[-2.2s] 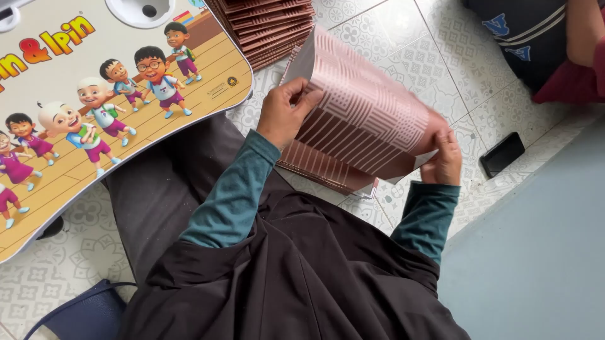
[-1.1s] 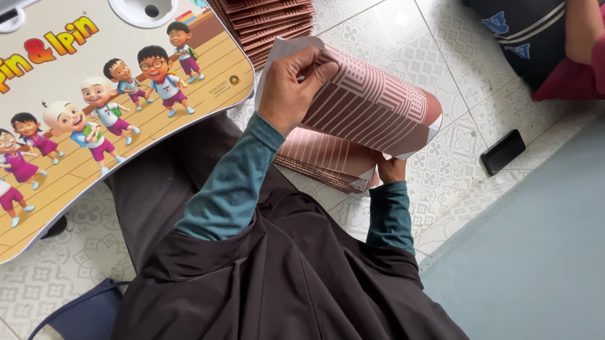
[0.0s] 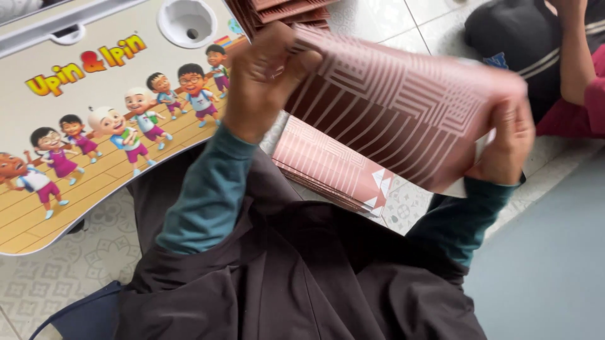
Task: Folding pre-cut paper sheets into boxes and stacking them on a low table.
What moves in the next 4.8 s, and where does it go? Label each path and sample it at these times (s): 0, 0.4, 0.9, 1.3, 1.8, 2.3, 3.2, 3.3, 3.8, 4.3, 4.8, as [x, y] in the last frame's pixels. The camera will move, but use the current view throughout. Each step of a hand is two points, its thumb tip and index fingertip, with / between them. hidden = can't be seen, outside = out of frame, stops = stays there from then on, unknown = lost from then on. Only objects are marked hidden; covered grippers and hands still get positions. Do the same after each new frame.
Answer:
pink patterned paper sheet: [392, 109] outside [129, 51] [142, 68] [132, 68] [134, 68] [141, 70] [142, 70] [131, 59] [146, 114] [146, 112]
right hand: [512, 125]/[503, 107] outside [228, 33]/[229, 23] [230, 53]/[236, 13] [177, 113]/[162, 99] [144, 129]/[135, 110] [242, 96]/[242, 80] [215, 106]/[203, 92] [170, 117]/[158, 113] [167, 193]/[176, 191] [121, 75]/[103, 48]

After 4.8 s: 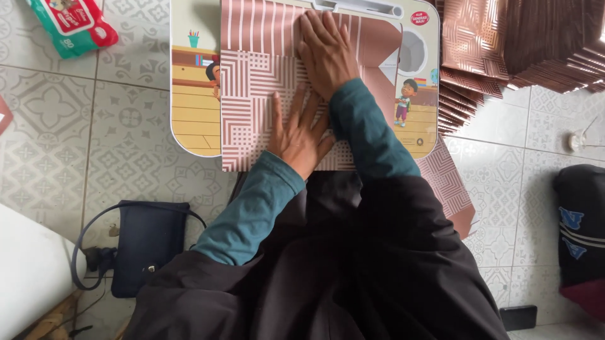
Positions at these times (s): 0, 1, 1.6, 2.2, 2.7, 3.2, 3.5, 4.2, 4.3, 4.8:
pink patterned paper sheet: [302, 85] [306, 82] [322, 78] [330, 78] [327, 66] [331, 66] [329, 63] [332, 66] [333, 68] [328, 66]
left hand: [335, 135]/[330, 104] [330, 133]/[327, 97] [310, 127]/[315, 99] [283, 120]/[268, 92] [295, 87]/[260, 46] [296, 88]/[283, 53] [298, 87]/[282, 52] [292, 89]/[281, 56] [291, 91]/[281, 60] [295, 111]/[281, 59]
right hand: [302, 44]/[303, 14] [377, 35]/[379, 18] [378, 7]/outside [407, 94]/[410, 90] [376, 62]/[390, 39] [361, 50]/[358, 5] [292, 27]/outside [286, 34]/outside [285, 34]/outside [283, 31]/outside

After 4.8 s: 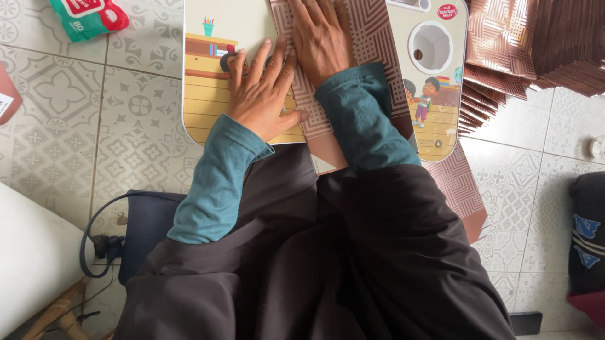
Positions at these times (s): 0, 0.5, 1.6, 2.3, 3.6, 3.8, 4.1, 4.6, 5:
pink patterned paper sheet: [340, 66] [348, 73] [355, 80] [350, 71] [339, 68] [338, 72] [343, 74] [349, 78] [425, 236]
left hand: [303, 112]/[291, 56] [303, 114]/[291, 55] [362, 66]/[358, 26] [358, 65]/[357, 24] [348, 64]/[348, 21] [349, 65]/[363, 28] [354, 61]/[366, 28] [356, 65]/[364, 31] [412, 285]/[445, 221]
right hand: [294, 25]/outside [300, 33]/[302, 30] [327, 170]/[340, 133] [378, 87]/[377, 69] [356, 28]/[360, 1] [365, 74]/[369, 49] [381, 134]/[383, 110] [387, 158]/[391, 149] [536, 224]/[522, 217]

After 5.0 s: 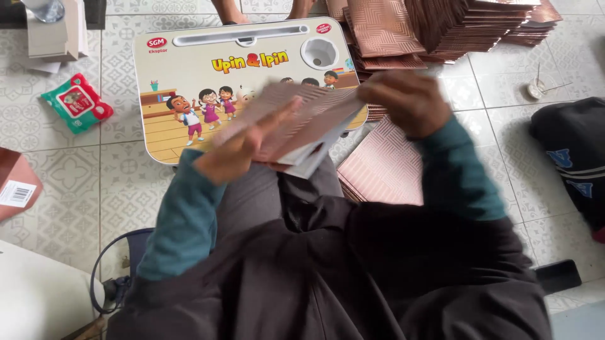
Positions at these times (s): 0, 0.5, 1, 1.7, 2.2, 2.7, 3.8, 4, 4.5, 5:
pink patterned paper sheet: [288, 123] [330, 173] [355, 149] [332, 151] [327, 135] [346, 129] [369, 136] [366, 133] stops
left hand: [259, 132]/[296, 108] [328, 240]/[342, 186] [318, 203]/[311, 190] [323, 162]/[338, 158] [339, 189]/[344, 174] [348, 187]/[346, 189] [368, 204]/[363, 177] [361, 189]/[358, 182] [357, 191]/[360, 178] [353, 192]/[359, 184]
right hand: [370, 93]/[359, 93] [356, 123]/[348, 119] [337, 209]/[338, 164] [391, 180]/[356, 147] [359, 206]/[360, 182] [355, 194]/[355, 193] [382, 186]/[381, 175] [381, 189]/[381, 175] [377, 188]/[382, 180] [377, 188]/[370, 190]

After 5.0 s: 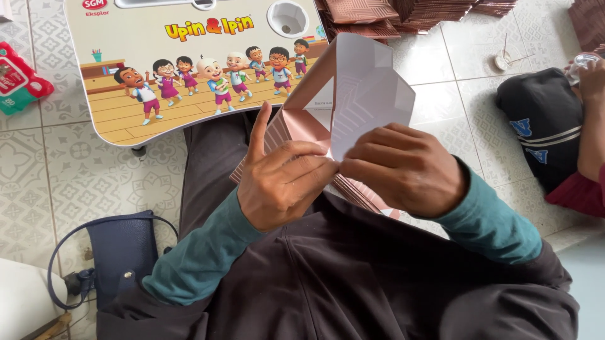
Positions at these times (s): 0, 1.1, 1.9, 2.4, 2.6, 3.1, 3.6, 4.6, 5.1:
pink patterned paper sheet: [340, 111] [336, 170] [330, 174] [335, 173] [350, 148] [337, 127] [345, 136] [340, 133] [341, 132]
left hand: [332, 172]/[338, 163] [296, 145]/[319, 138] [298, 139]/[313, 136] [298, 126]/[310, 117] [322, 147]/[314, 59] [332, 175]/[331, 174] [323, 170]/[323, 169] [315, 134]/[320, 140] [320, 189]/[324, 157]
right hand: [356, 166]/[348, 169] [332, 136]/[333, 107] [331, 124]/[332, 125] [360, 109]/[356, 115] [383, 80]/[380, 82] [359, 192]/[349, 135] [374, 198]/[341, 187] [376, 167]/[344, 127] [345, 196]/[344, 158]

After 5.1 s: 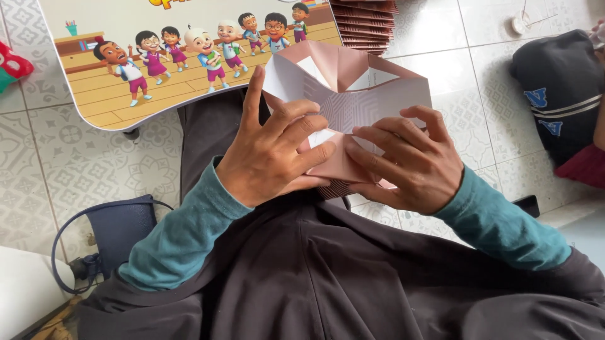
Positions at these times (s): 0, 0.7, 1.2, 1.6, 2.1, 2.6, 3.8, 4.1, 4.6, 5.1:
pink patterned paper sheet: [345, 115] [351, 110] [356, 106] [339, 104] [330, 92] [334, 94] [345, 171] [342, 171] [347, 173] [342, 165]
left hand: [323, 176]/[328, 144] [331, 145]/[326, 150] [344, 134]/[342, 138] [328, 161]/[330, 146] [346, 156]/[348, 138] [342, 154]/[343, 141] [307, 148]/[329, 121] [302, 136]/[317, 126] [302, 136]/[318, 130] [298, 137]/[312, 128]
right hand: [349, 184]/[349, 144] [339, 160]/[337, 157] [360, 153]/[360, 155] [369, 149]/[366, 127] [359, 154]/[363, 141] [352, 150]/[350, 149] [331, 119]/[336, 109] [335, 110]/[339, 105] [314, 120]/[319, 113] [344, 91]/[351, 95]

